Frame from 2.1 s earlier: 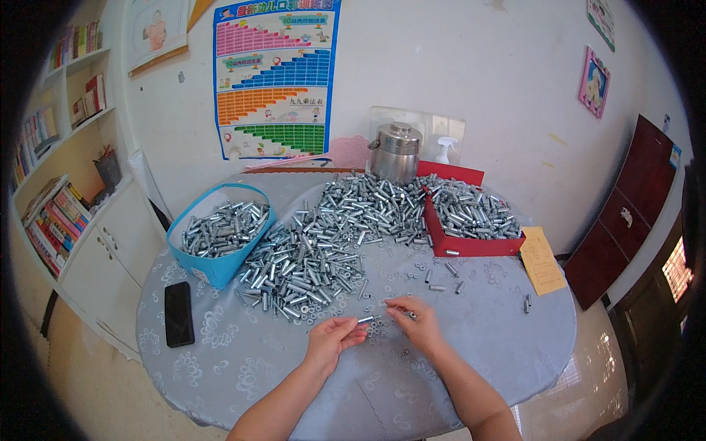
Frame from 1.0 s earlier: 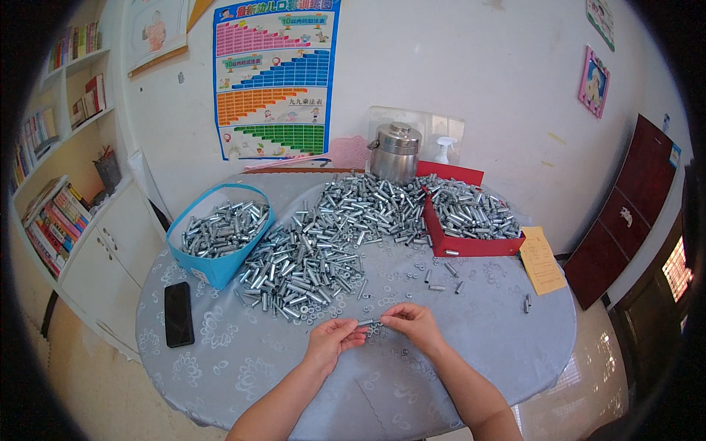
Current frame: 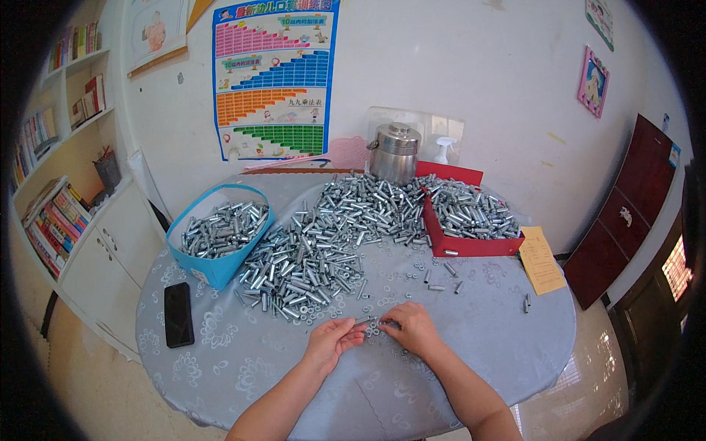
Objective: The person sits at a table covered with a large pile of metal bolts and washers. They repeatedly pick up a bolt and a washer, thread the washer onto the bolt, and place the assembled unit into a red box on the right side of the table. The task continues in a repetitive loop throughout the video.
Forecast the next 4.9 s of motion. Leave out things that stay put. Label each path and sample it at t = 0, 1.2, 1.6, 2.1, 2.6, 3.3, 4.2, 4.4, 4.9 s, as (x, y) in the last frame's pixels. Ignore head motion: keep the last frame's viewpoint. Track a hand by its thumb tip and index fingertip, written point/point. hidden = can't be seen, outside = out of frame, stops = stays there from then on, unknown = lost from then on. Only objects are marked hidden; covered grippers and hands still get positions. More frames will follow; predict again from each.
silver expansion bolt with sleeve: (364, 321) (363, 319) (365, 321) (369, 324) (364, 318) (277, 260) hidden hidden hidden
left hand: (348, 320)/(354, 322) (349, 319)/(352, 321) (349, 319)/(352, 321) (357, 322)/(359, 324) (348, 317)/(350, 320) (270, 261)/(270, 262) (316, 303)/(327, 295) (316, 298)/(326, 293) (315, 287)/(316, 280)
right hand: (385, 327)/(386, 321) (387, 316)/(380, 316) (379, 325)/(377, 319) (384, 321)/(384, 328) (387, 315)/(379, 323) (401, 302)/(391, 315) (418, 291)/(407, 301) (415, 292)/(405, 301) (409, 294)/(400, 303)

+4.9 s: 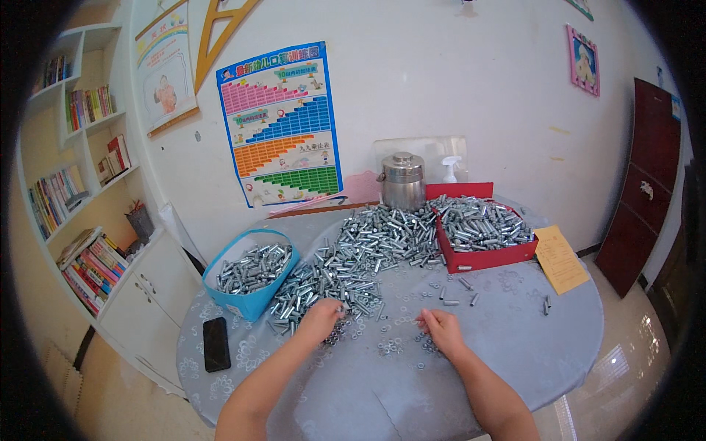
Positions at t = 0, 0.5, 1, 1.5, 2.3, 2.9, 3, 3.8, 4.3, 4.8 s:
assembled silver expansion bolt: (340, 310) (238, 257) hidden hidden hidden hidden hidden hidden hidden hidden
thin silver bolt: (381, 311) (381, 311) (381, 311) (381, 311) (381, 311) (381, 311) (381, 311) (386, 319) (377, 334) (369, 338)
silver metal sleeve: hidden hidden hidden hidden hidden (348, 321) (355, 324) (372, 337) stops
left hand: (338, 313)/(339, 307) (242, 260)/(236, 254) (314, 311)/(315, 302) (328, 307)/(325, 304) (330, 337)/(321, 334) (350, 328)/(347, 321) (358, 331)/(354, 320) (377, 345)/(374, 336) (377, 347)/(374, 333) (371, 343)/(368, 330)
right hand: (424, 311)/(419, 321) (424, 313)/(420, 321) (424, 314)/(420, 323) (424, 315)/(420, 322) (462, 292)/(457, 291) (443, 313)/(445, 307) (435, 313)/(437, 306) (388, 309)/(390, 304) (389, 335)/(390, 331) (391, 353)/(391, 346)

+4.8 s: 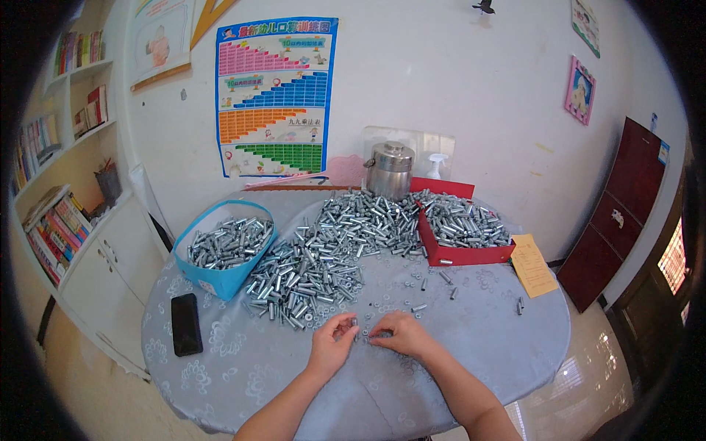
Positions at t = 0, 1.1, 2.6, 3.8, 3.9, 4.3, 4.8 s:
left hand: (356, 330)/(353, 316) (349, 327)/(346, 314) (339, 324)/(341, 325) (342, 326)/(345, 329) (342, 325)/(345, 328) (343, 327)/(345, 329) (347, 329)/(348, 332)
right hand: (374, 341)/(374, 333) (374, 340)/(375, 332) (372, 333)/(373, 325) (375, 335)/(377, 326) (379, 338)/(382, 329) (379, 325)/(378, 317) (374, 326)/(375, 328)

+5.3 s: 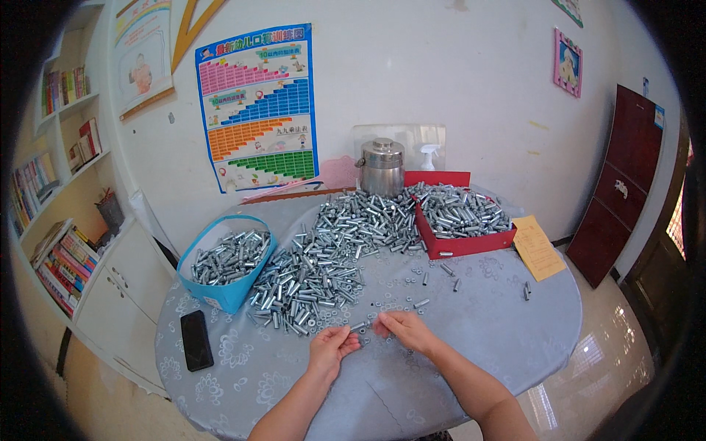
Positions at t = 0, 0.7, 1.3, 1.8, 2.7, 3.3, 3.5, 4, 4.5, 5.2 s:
thin silver bolt: (359, 325) (352, 322) (282, 295) hidden hidden hidden hidden hidden hidden hidden
silver metal sleeve: (357, 326) (351, 323) (282, 296) hidden hidden hidden hidden hidden hidden hidden
silver metal sleeve: (421, 303) (419, 301) (417, 299) (417, 300) (404, 298) (385, 312) (374, 322) (369, 326) (354, 322) (354, 322)
thin silver bolt: hidden hidden hidden hidden hidden (317, 313) (340, 320) (358, 326) (354, 323) (354, 322)
left hand: (345, 327)/(347, 330) (341, 325)/(342, 327) (275, 295)/(275, 296) (282, 313)/(285, 308) (288, 344)/(296, 337) (327, 315)/(321, 307) (344, 321)/(341, 315) (349, 325)/(348, 318) (345, 324)/(352, 321) (343, 323)/(350, 320)
right hand: (382, 315)/(374, 323) (408, 292)/(396, 298) (420, 304)/(419, 298) (419, 305)/(419, 298) (404, 304)/(404, 294) (389, 318)/(386, 309) (380, 327)/(376, 318) (377, 331)/(374, 322) (402, 301)/(402, 294) (402, 312)/(404, 307)

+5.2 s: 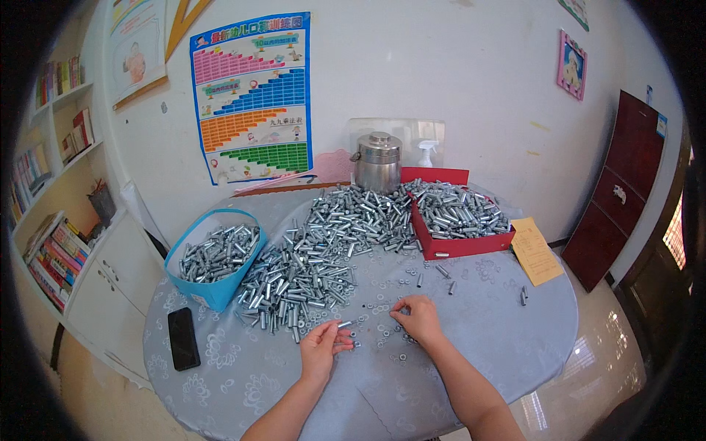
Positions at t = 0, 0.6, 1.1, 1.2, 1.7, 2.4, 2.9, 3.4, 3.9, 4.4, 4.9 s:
silver metal sleeve: (344, 324) (352, 331) (346, 327) (346, 327) (357, 333) stops
thin silver bolt: (344, 324) (352, 331) (347, 326) (347, 326) (357, 333) stops
small silver hex nut: hidden hidden hidden hidden hidden hidden (383, 327) (367, 328) stops
left hand: (333, 325)/(341, 321) (340, 330)/(350, 329) (334, 327)/(343, 327) (334, 327)/(344, 328) (343, 333)/(352, 332) (342, 333)/(352, 337) (338, 331)/(348, 333) (341, 330)/(350, 335) (339, 330)/(347, 340) (339, 329)/(348, 334) (341, 329)/(351, 334)
right hand: (394, 314)/(397, 309) (370, 327)/(368, 323) (385, 344)/(383, 337) (384, 345)/(381, 340) (372, 330)/(371, 326) (377, 323)/(372, 319) (388, 333)/(385, 324) (372, 335)/(369, 323) (368, 337)/(369, 327) (370, 327)/(374, 333) (367, 336)/(372, 337)

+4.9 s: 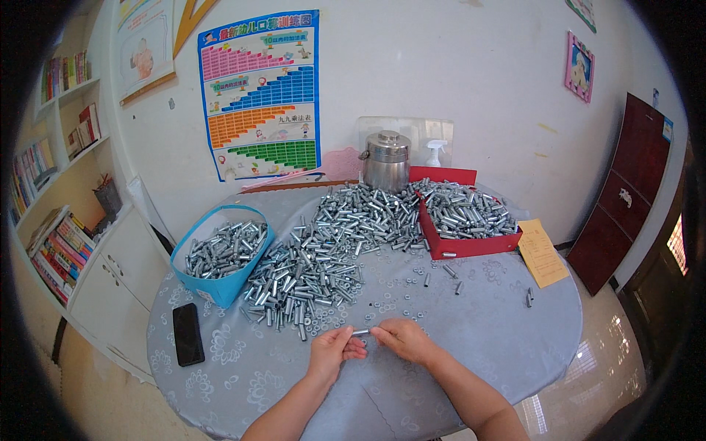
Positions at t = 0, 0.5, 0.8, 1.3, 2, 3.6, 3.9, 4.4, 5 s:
silver metal sleeve: (361, 333) (358, 330) (362, 334) (361, 333) (358, 336) (354, 330) (358, 331) (358, 329) (298, 299)
thin silver bolt: (361, 333) (359, 330) (362, 334) (361, 333) (358, 336) (355, 330) (359, 331) (359, 329) (298, 299)
right hand: (373, 334)/(379, 336) (374, 334)/(376, 324) (374, 333)/(381, 338) (374, 329)/(380, 335) (373, 339)/(376, 330) (374, 330)/(372, 327) (373, 332)/(376, 328) (373, 331)/(375, 329) (385, 318)/(383, 322)

